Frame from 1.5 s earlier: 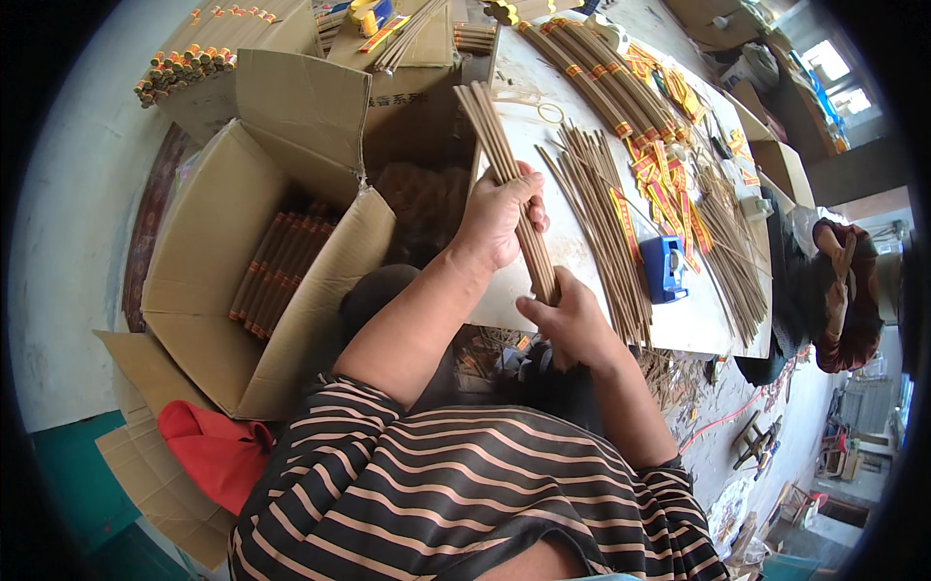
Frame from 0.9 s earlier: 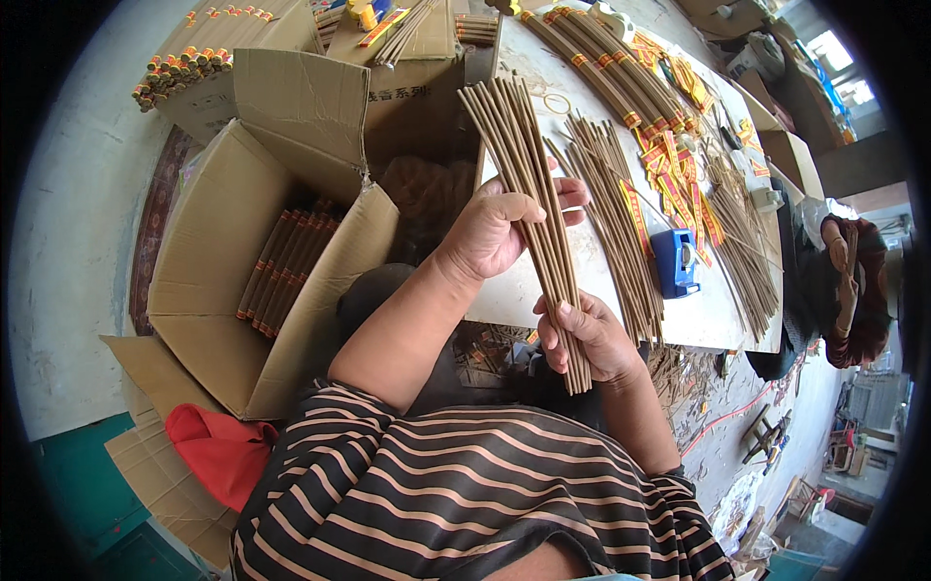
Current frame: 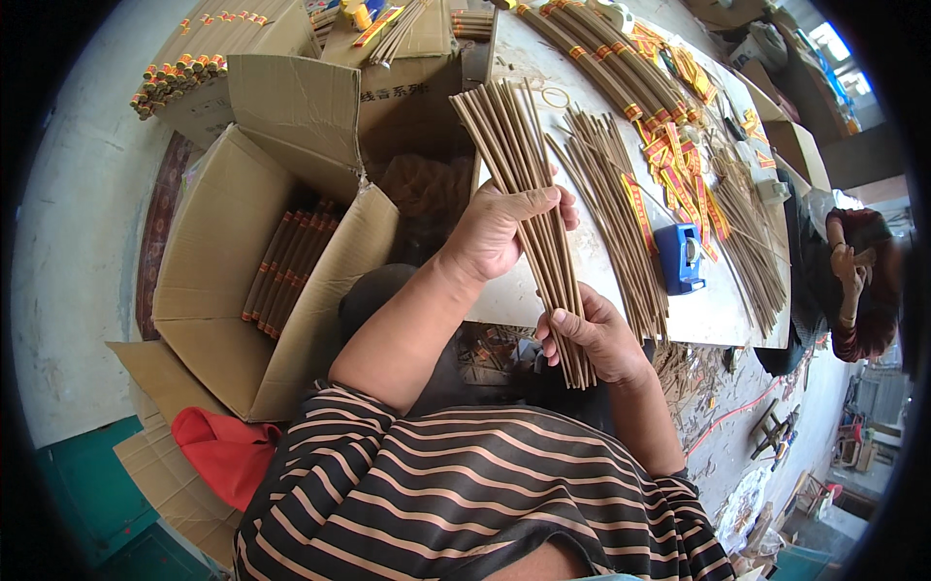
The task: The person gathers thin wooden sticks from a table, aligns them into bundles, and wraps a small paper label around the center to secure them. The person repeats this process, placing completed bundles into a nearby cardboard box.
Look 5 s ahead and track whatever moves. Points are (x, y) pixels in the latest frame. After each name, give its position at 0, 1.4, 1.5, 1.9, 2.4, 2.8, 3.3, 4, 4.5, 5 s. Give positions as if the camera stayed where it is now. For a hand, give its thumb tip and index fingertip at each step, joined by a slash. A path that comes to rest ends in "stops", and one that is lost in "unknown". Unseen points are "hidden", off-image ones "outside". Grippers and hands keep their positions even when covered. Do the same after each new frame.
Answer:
left hand: (552, 195)/(560, 175) (538, 180)/(552, 167) (532, 176)/(549, 166) (542, 194)/(546, 172) (524, 209)/(549, 171) (548, 187)/(550, 184) (545, 194)/(560, 185) (524, 216)/(563, 180) (533, 206)/(560, 175) (539, 202)/(557, 178)
right hand: (558, 307)/(548, 303) (589, 284)/(548, 305) (575, 290)/(544, 306) (537, 315)/(542, 306) (577, 286)/(541, 304) (545, 307)/(540, 305) (561, 304)/(542, 302) (582, 283)/(554, 285) (567, 295)/(551, 293) (575, 293)/(558, 301)

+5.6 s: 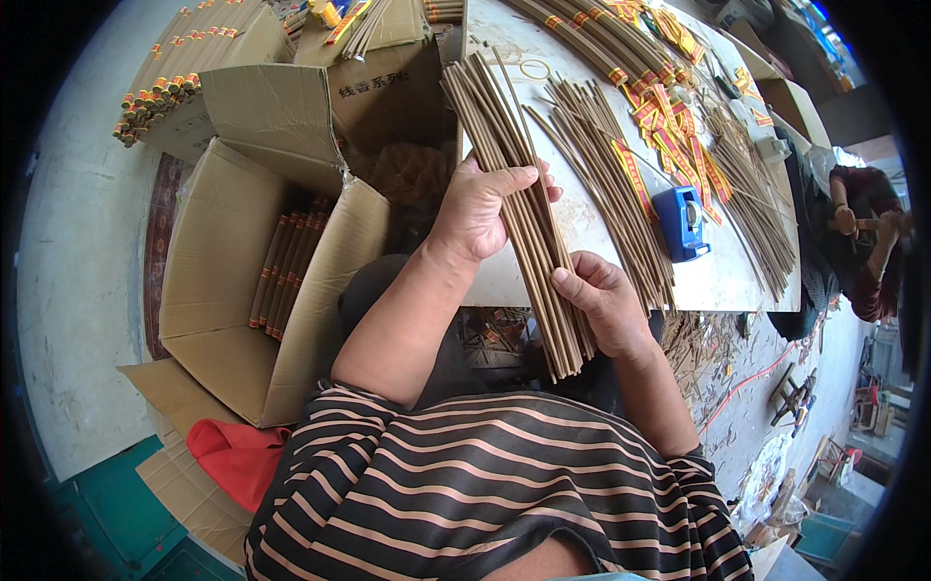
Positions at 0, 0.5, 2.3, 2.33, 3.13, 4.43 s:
left hand: (530, 172)/(534, 153) (537, 177)/(537, 156) (525, 159)/(534, 146) (525, 159)/(535, 146) (515, 165)/(546, 144) (493, 167)/(539, 142)
right hand: (557, 274)/(550, 273) (563, 255)/(566, 257) (565, 257)/(546, 259) (565, 257)/(546, 260) (551, 270)/(538, 265) (554, 273)/(543, 251)

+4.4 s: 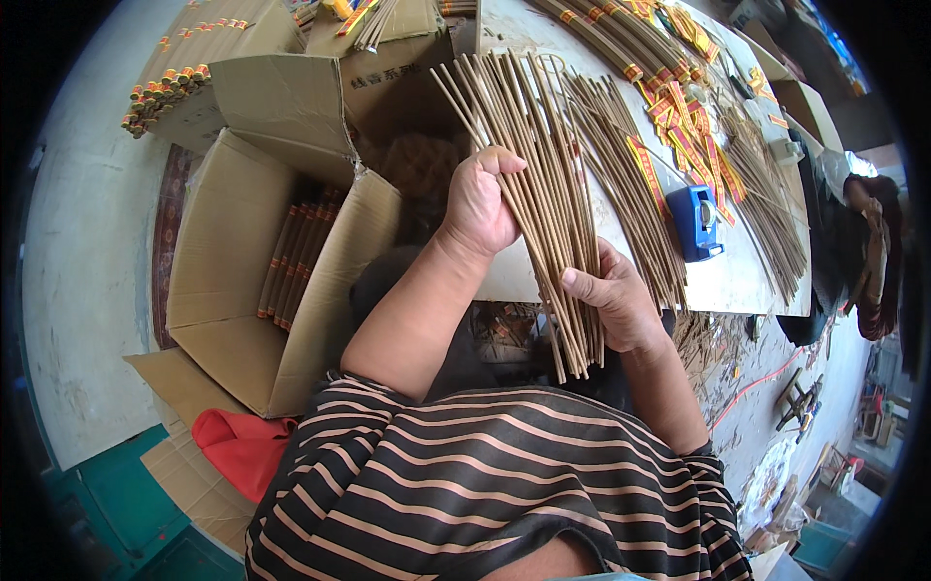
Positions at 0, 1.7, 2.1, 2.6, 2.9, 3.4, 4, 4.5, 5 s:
bundle of thin wooden sticks: (550, 215) (518, 204) (521, 188) (534, 208) (533, 206) (534, 213) (536, 211) (544, 209) (546, 201)
bunch of loose wooden sticks: (631, 186) (631, 186) (631, 186) (631, 186) (631, 186) (633, 172) (645, 179) (632, 161) (558, 184)
left hand: (508, 159)/(555, 136) (520, 138)/(509, 115) (537, 146)/(531, 136) (548, 152)/(536, 166) (536, 143)/(524, 166) (544, 153)/(532, 169) (546, 155)/(537, 167) (555, 158)/(563, 161) (553, 153)/(560, 158)
right hand: (568, 268)/(557, 246) (530, 294)/(525, 289) (539, 279)/(559, 262) (542, 291)/(561, 289) (632, 255)/(660, 240) (649, 236)/(659, 224) (660, 203)/(669, 206) (631, 200)/(641, 193) (583, 246)/(591, 210)

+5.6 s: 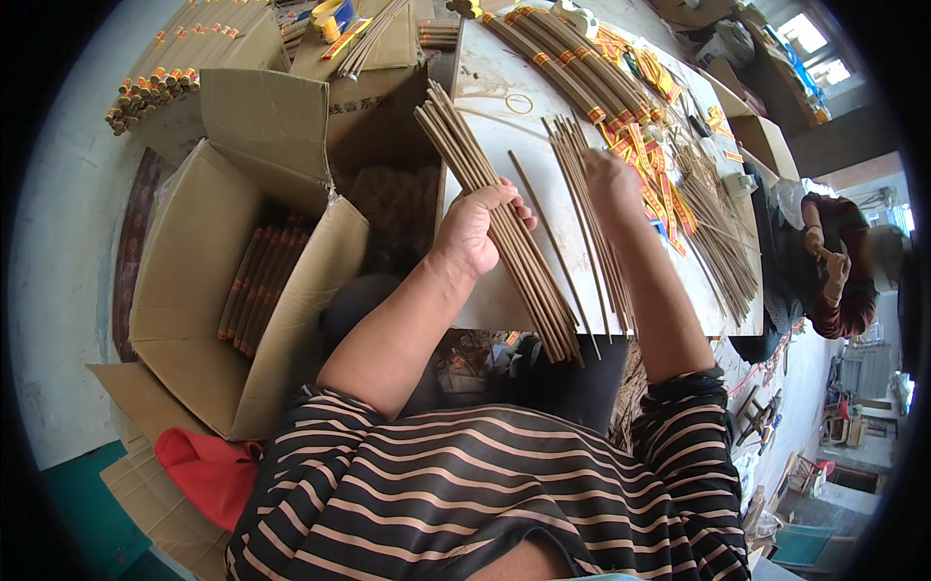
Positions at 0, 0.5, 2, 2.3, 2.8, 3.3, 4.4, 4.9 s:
bundle of thin wooden sticks: (509, 225) (491, 216) (580, 173) (569, 162) (502, 226) (497, 254) (469, 269) (472, 281)
left hand: (510, 189)/(505, 186) (485, 163)/(481, 161) (638, 217)/(639, 176) (628, 197)/(619, 185) (519, 157)/(510, 160) (502, 168)/(497, 179) (466, 187)/(460, 200) (481, 208)/(473, 220)
right hand: (589, 161)/(585, 160) (570, 252)/(575, 239) (526, 246)/(544, 204) (515, 249)/(532, 218) (505, 322)/(520, 308) (496, 339)/(503, 334) (486, 345)/(495, 338) (472, 358)/(484, 353)

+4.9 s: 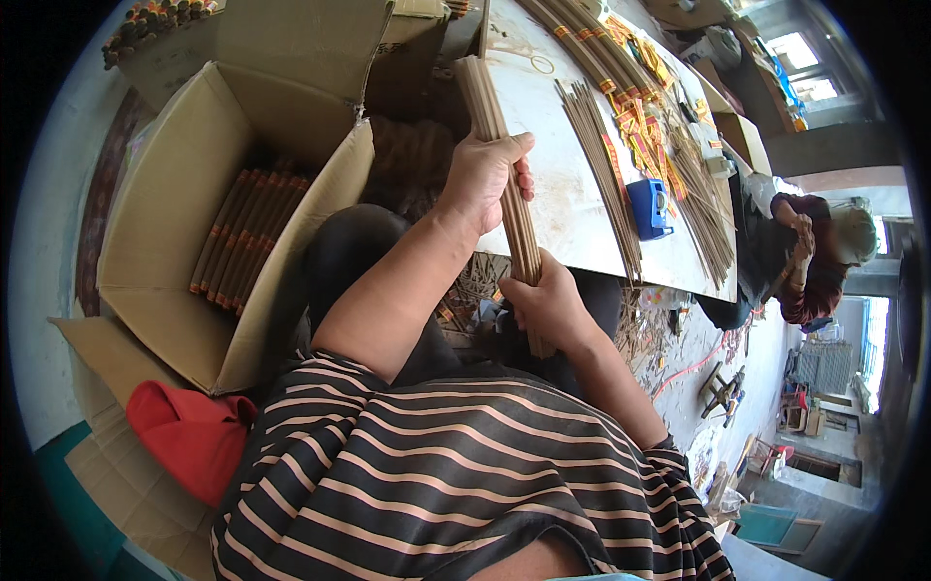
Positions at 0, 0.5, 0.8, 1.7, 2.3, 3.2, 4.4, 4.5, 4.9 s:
bundle of thin wooden sticks: (514, 203) (516, 215) (513, 204) (508, 230) (502, 226) (515, 214) (511, 206) stops
left hand: (532, 134)/(522, 145) (528, 133)/(516, 151) (535, 137)/(521, 155) (496, 102)/(489, 120) (495, 104)/(481, 120) (530, 142)/(512, 144) stops
right hand: (504, 284)/(514, 280) (506, 298)/(510, 293) (507, 282)/(514, 275) (509, 324)/(514, 316) (505, 324)/(509, 314) (501, 305)/(513, 298) (501, 285)/(513, 275) stops

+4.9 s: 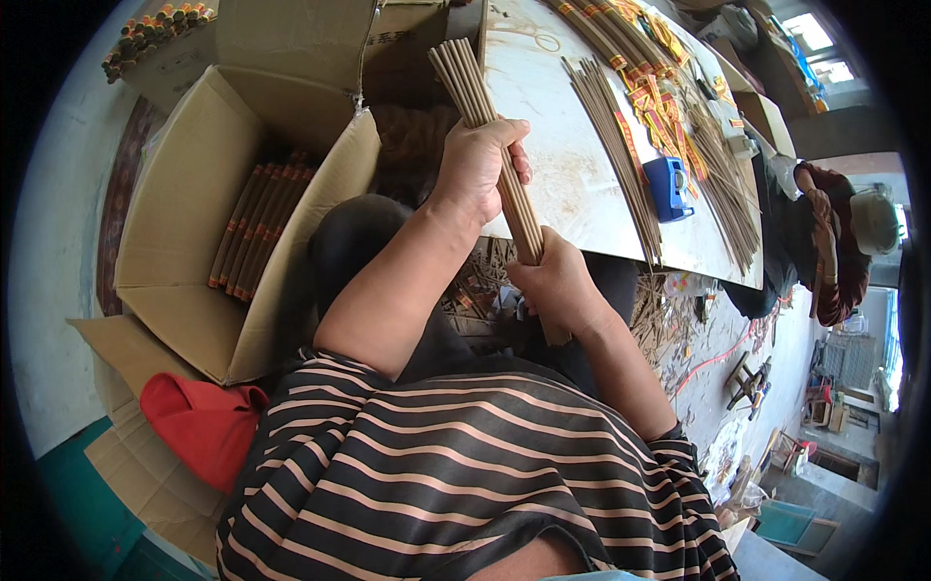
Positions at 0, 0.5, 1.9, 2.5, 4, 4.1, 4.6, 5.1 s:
bundle of thin wooden sticks: (512, 189) (513, 188) (509, 175) (501, 164) (487, 154) (473, 151) (459, 139) (487, 150)
left hand: (531, 122)/(514, 126) (527, 125)/(512, 128) (516, 105)/(504, 110) (511, 99)/(497, 111) (485, 81)/(481, 108) (462, 74)/(460, 101) (445, 65)/(431, 91) (492, 84)/(479, 103)
right hand: (510, 268)/(527, 259) (518, 258)/(531, 251) (507, 253)/(520, 247) (508, 241)/(526, 236) (520, 225)/(534, 218) (533, 243)/(543, 235) (646, 247)/(655, 243) (533, 208)/(541, 197)

